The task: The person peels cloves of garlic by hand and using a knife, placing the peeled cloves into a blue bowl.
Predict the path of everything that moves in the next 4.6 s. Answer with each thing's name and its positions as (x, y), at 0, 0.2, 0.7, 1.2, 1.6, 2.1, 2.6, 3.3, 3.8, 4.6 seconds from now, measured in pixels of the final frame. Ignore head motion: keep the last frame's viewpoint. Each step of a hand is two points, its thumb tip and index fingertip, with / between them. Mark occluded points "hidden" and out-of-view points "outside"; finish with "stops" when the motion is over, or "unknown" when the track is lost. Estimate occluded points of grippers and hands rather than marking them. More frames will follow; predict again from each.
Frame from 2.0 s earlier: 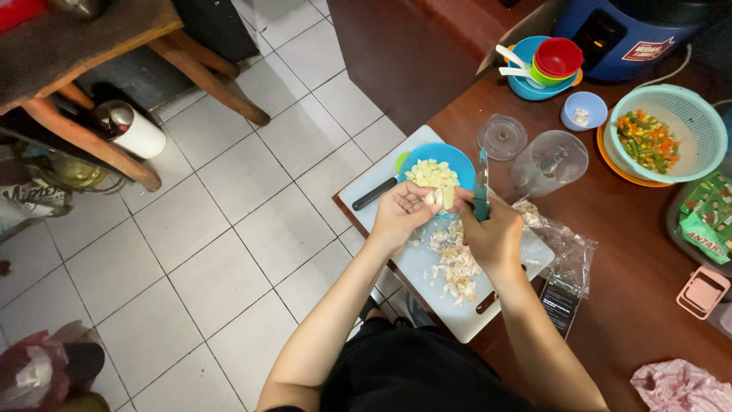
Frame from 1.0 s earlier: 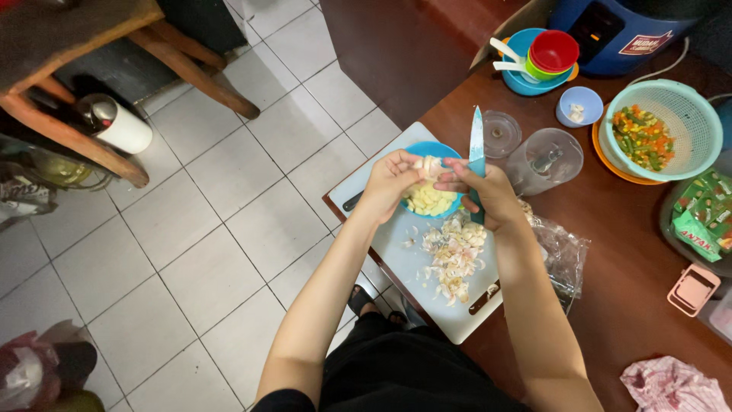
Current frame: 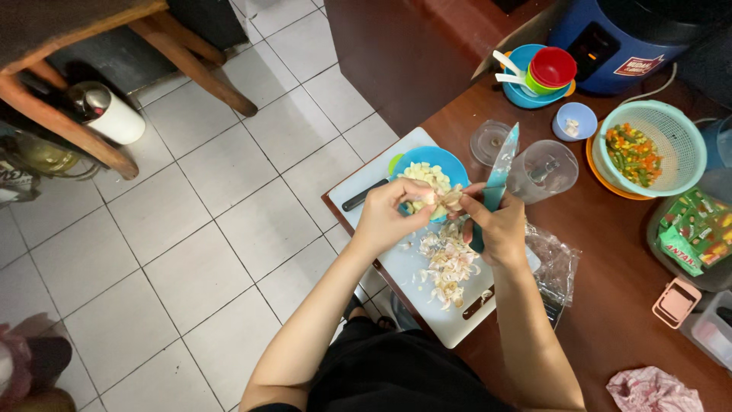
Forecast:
teal kitchen knife: (495, 187) (498, 192) (482, 238) (475, 236) (460, 237) (483, 238) (479, 207) (469, 179) (474, 177) (467, 184)
garlic clove: (441, 199) (446, 201) (443, 210) (445, 219) (445, 221) (452, 223) (445, 215) (443, 205) (438, 195) (439, 199)
left hand: (431, 208)/(428, 195) (441, 207)/(441, 194) (446, 219)/(443, 206) (446, 229)/(446, 218) (448, 233)/(446, 225) (446, 229)/(451, 221) (438, 221)/(446, 213) (431, 205)/(435, 201) stops
right hand: (465, 197)/(464, 194) (469, 203)/(468, 197) (463, 250)/(461, 248) (483, 246)/(473, 222) (469, 258)/(465, 221) (482, 238)/(461, 223) (461, 211)/(454, 219) (453, 199)/(452, 202) (449, 188)/(447, 185) (448, 190)/(441, 191)

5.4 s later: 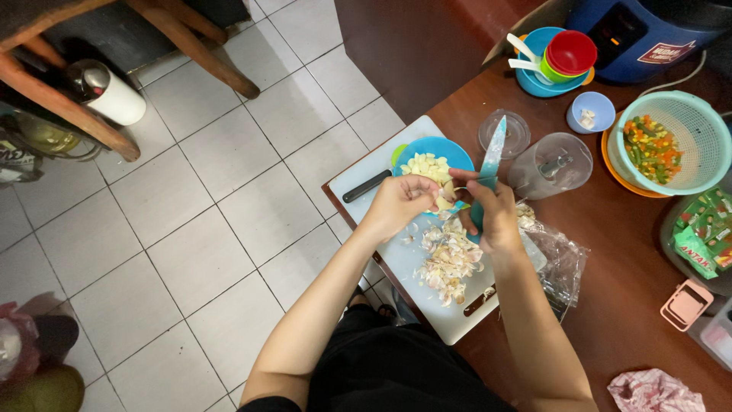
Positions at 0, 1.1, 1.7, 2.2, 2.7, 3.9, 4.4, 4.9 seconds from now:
teal kitchen knife: (487, 174) (505, 188) (513, 199) (515, 224) (510, 233) (477, 195) (464, 198) (467, 169)
garlic clove: (446, 193) (465, 197) (460, 204) (461, 214) (458, 217) (439, 210) (432, 216) hidden
small garlic clove: hidden hidden hidden hidden hidden hidden (426, 227) (405, 211)
left hand: (433, 197)/(440, 194) (413, 197)/(421, 193) (452, 213)/(453, 206) (455, 223)/(454, 216) (454, 227)/(450, 217) (430, 208)/(435, 206) (422, 216)/(428, 217) (401, 204)/(405, 205)
right hand: (466, 186)/(453, 177) (471, 194)/(471, 184) (465, 203)/(470, 196) (461, 215)/(472, 214) (460, 221)/(470, 223) (453, 200)/(448, 198) (441, 213)/(435, 209) (441, 187)/(450, 178)

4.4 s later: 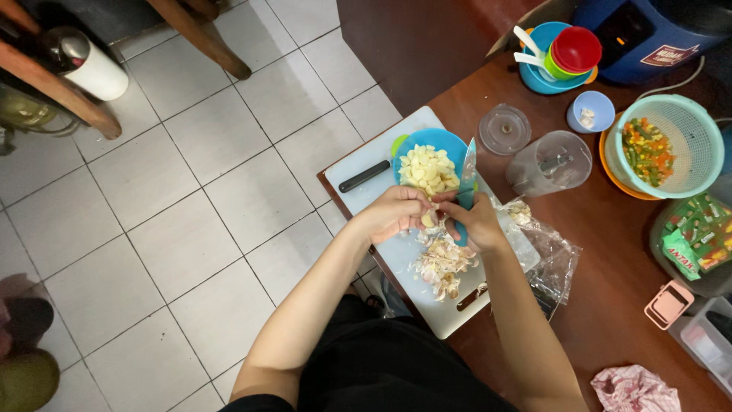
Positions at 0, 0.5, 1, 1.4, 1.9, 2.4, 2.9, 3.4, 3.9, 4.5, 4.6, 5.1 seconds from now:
teal kitchen knife: (467, 191) (470, 162) (472, 221) (465, 216) (477, 214) (476, 213) (478, 220) (489, 200) (419, 238) (482, 166) (483, 171) (457, 256)
small garlic clove: (428, 220) (406, 202) (412, 214) (436, 216) (440, 215) (444, 219) (446, 215) (463, 197) hidden hidden hidden hidden
left hand: (424, 208)/(430, 209) (402, 195)/(406, 196) (405, 210)/(408, 208) (425, 212)/(431, 210) (433, 216)/(444, 219) (435, 217)/(446, 222) (431, 214)/(444, 216) (412, 195)/(420, 193) (384, 215)/(388, 205) (398, 233)/(395, 203) (410, 244)/(409, 215) (432, 256)/(436, 247)
right hand: (443, 205)/(437, 202) (443, 180)/(452, 170) (459, 237)/(464, 225) (445, 222)/(441, 218) (449, 215)/(445, 210) (451, 224)/(448, 218) (456, 217)/(453, 214) (461, 203)/(461, 196) (413, 244)/(413, 235) (451, 174)/(457, 174) (456, 179)/(459, 188) (436, 263)/(440, 264)

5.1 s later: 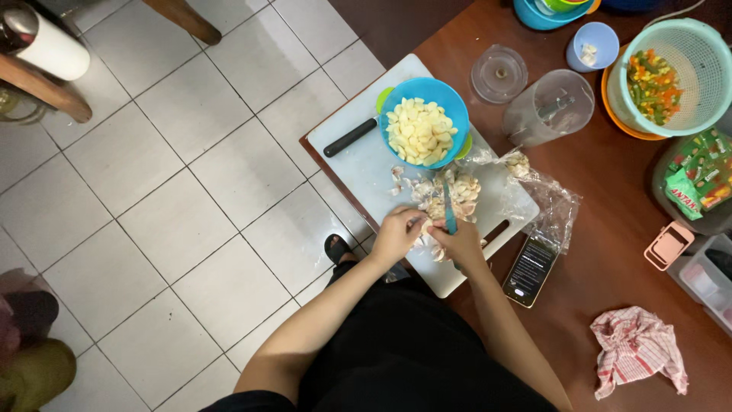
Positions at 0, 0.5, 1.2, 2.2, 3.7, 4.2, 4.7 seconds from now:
teal kitchen knife: (450, 217) (458, 214) (470, 218) (476, 212) (476, 216) (475, 215) (480, 213)
garlic clove: (428, 227) (435, 217) (446, 207) (459, 199) (446, 208) stops
left hand: (424, 220)/(427, 211) (427, 214)/(425, 205) (437, 205)/(440, 202) (425, 211)/(427, 201) (449, 218)/(449, 201) (434, 205)/(444, 194) (442, 211)/(447, 201)
right hand: (429, 228)/(433, 227) (441, 215)/(438, 214) (456, 206)/(448, 199) (468, 198)/(461, 198) (456, 209)/(454, 201) (451, 216)/(449, 203) (448, 217)/(455, 205)

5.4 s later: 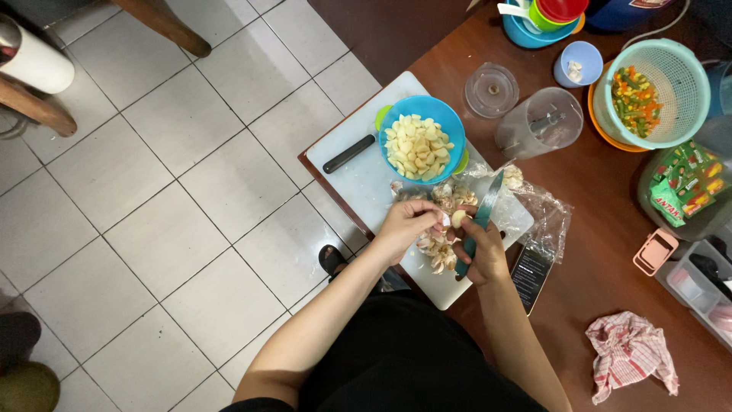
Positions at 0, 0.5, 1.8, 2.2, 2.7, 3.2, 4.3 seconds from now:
teal kitchen knife: (479, 223) (466, 143) (457, 235) (457, 236) (476, 241) (488, 244) (480, 248)
garlic clove: hidden hidden (446, 230) (454, 243) (464, 216) (452, 208) (459, 228)
left hand: (440, 214)/(445, 214) (429, 208)/(430, 210) (446, 234)/(445, 221) (448, 253)/(438, 258) (457, 222)/(460, 205) (450, 211)/(455, 199) (463, 233)/(469, 229)
right hand: (465, 220)/(460, 209) (452, 139)/(449, 152) (459, 251)/(456, 218) (457, 251)/(455, 220) (484, 231)/(465, 220) (501, 238)/(478, 233) (480, 260)/(481, 221)

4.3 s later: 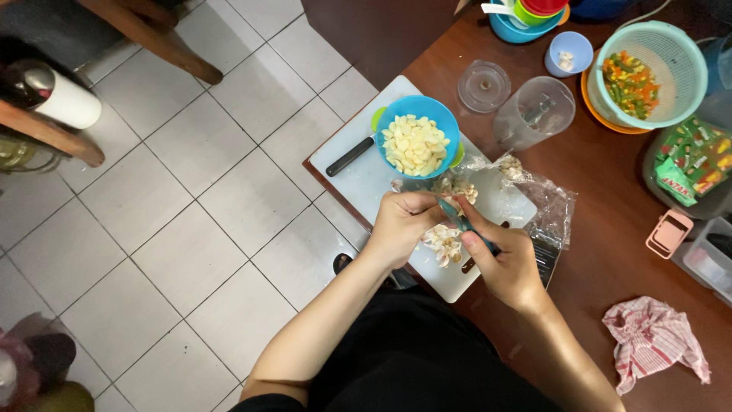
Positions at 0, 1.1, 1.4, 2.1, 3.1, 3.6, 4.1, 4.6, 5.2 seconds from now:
teal kitchen knife: (463, 224) (463, 219) (466, 234) (462, 229) (470, 225) (467, 234) (472, 234) (476, 231) (480, 232)
garlic clove: (444, 207) (448, 199) (445, 204) (448, 208) (450, 207) (452, 215) (457, 218) (463, 221) (470, 221)
left hand: (447, 212)/(453, 207) (444, 210)/(442, 192) (438, 210)/(436, 194) (443, 216)/(444, 202) (440, 209)/(447, 198) (449, 220)/(453, 208) (455, 224)/(460, 211) (459, 223)/(463, 213) (465, 225)/(468, 214)
right hand: (463, 236)/(464, 198) (462, 223)/(457, 197) (474, 213)/(471, 246) (461, 234)/(451, 202) (475, 229)/(462, 198) (465, 246)/(465, 208) (470, 249)/(473, 208) (475, 244)/(473, 209) (481, 248)/(480, 211)

